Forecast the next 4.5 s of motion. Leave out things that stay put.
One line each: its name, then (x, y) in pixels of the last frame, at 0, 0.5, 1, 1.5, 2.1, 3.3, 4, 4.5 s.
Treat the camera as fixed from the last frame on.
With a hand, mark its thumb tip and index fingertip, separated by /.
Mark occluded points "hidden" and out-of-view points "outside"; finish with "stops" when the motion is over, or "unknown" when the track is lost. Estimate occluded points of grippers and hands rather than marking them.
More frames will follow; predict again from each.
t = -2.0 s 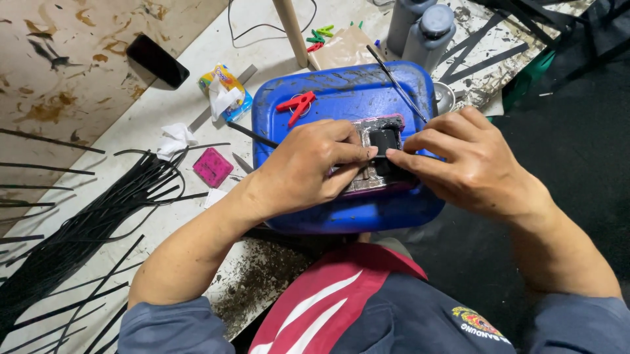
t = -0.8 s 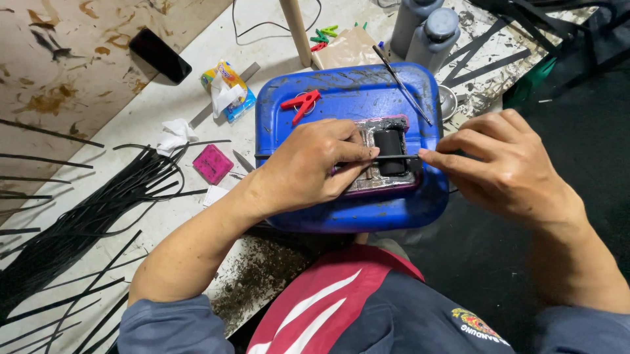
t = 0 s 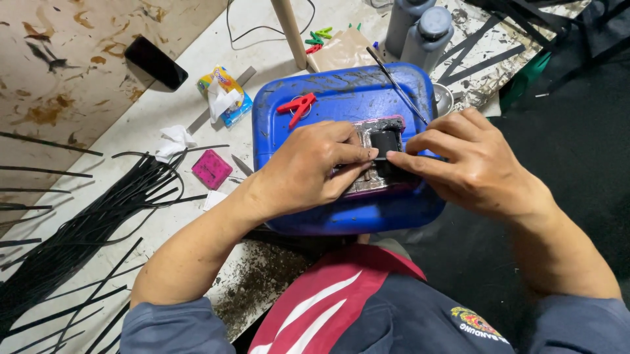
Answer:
long black leather strip: (382, 158) (381, 159) (390, 157) (412, 156) (432, 153) (454, 186) (404, 256) (417, 330)
left hand: (371, 164)/(377, 163) (370, 164)/(375, 163) (360, 162)/(363, 159) (369, 166)/(385, 158) (394, 158)/(398, 141) (417, 192)/(417, 163) (390, 299)/(379, 306) (396, 346)/(399, 348)
right hand: (413, 164)/(391, 154) (418, 163)/(389, 153) (437, 163)/(414, 154) (452, 160)/(438, 152) (484, 154)/(462, 150) (499, 183)/(488, 181) (442, 256)/(432, 261) (443, 319)/(440, 326)

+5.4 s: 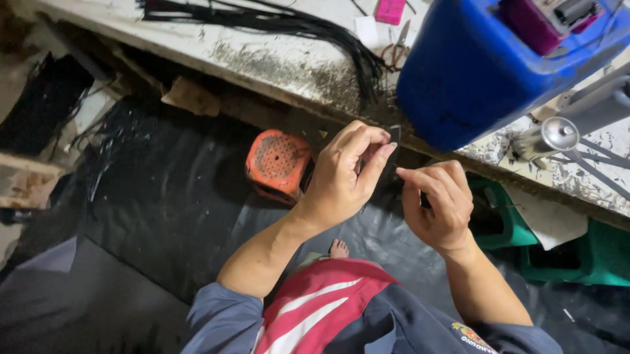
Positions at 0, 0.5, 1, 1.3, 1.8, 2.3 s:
long black leather strip: (395, 159) (341, 257) outside outside outside outside
left hand: (392, 145)/(389, 144) (331, 248)/(330, 241) (264, 351)/(266, 340) outside outside outside
right hand: (413, 172)/(397, 170) (359, 265)/(344, 262) outside outside outside outside

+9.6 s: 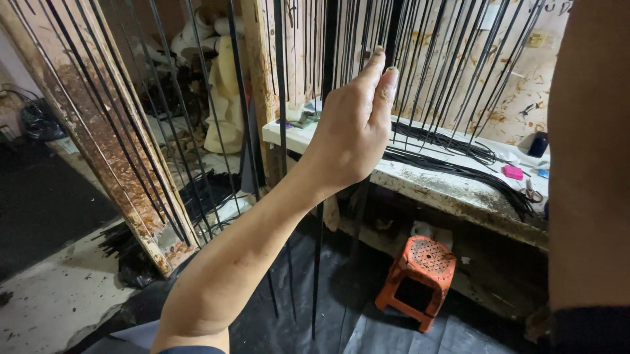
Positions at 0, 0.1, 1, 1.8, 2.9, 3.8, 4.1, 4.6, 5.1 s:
long black leather strip: hidden hidden hidden hidden hidden hidden (495, 203) (538, 158) (560, 145)
left hand: (393, 81)/(380, 48) (395, 80)/(380, 46) (443, 224)/(458, 187) outside (605, 161)/(607, 162) (532, 156)/(532, 161) (517, 161)/(519, 162) (539, 153)/(538, 156) (561, 131)/(558, 136)

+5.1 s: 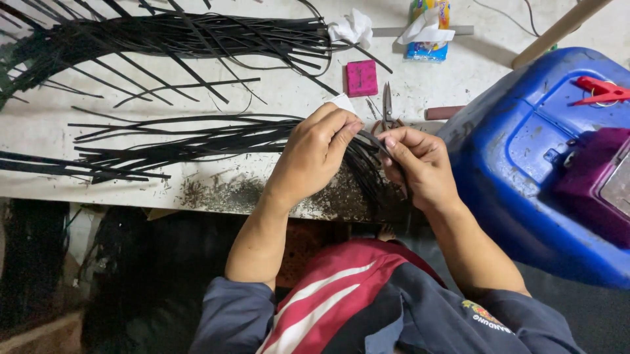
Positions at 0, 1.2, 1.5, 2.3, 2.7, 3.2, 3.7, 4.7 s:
long black leather strip: (373, 142) (418, 153) (418, 163) (411, 154) (426, 147) (421, 145) (463, 137) (422, 161)
left hand: (360, 123)/(360, 132) (418, 135)/(414, 140) (411, 162)/(415, 158) (397, 152)/(393, 149) (400, 142)/(399, 137) (395, 145)/(396, 137) (442, 146)/(454, 145) (396, 147)/(389, 149)
right hand: (387, 140)/(379, 141) (431, 160)/(420, 155) (428, 167)/(433, 158) (430, 165)/(437, 160) (456, 166)/(464, 159) (454, 162)/(465, 160) (456, 138)/(447, 115) (448, 176)/(453, 172)

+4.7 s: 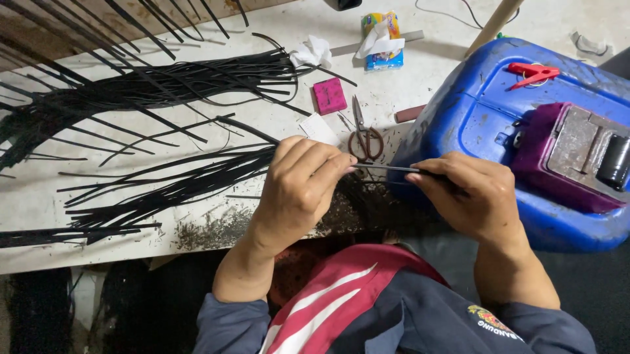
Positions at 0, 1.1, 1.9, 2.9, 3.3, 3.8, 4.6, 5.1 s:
long black leather strip: (382, 167) (369, 170) (380, 176) (380, 181) (377, 180) (386, 181) (382, 171) (395, 174)
left hand: (353, 160)/(347, 162) (329, 178)/(328, 165) (338, 178)/(345, 165) (358, 189)/(357, 174) (339, 185)/(359, 168) (373, 192)/(376, 169) (340, 164)/(345, 171) (368, 168)/(372, 169)
right hand: (411, 176)/(415, 171) (415, 181)/(425, 177) (416, 177)/(427, 174) (408, 179)/(416, 176) (407, 178)/(413, 176) (405, 182)/(406, 179) (417, 176)/(422, 173) (415, 178)/(421, 176)

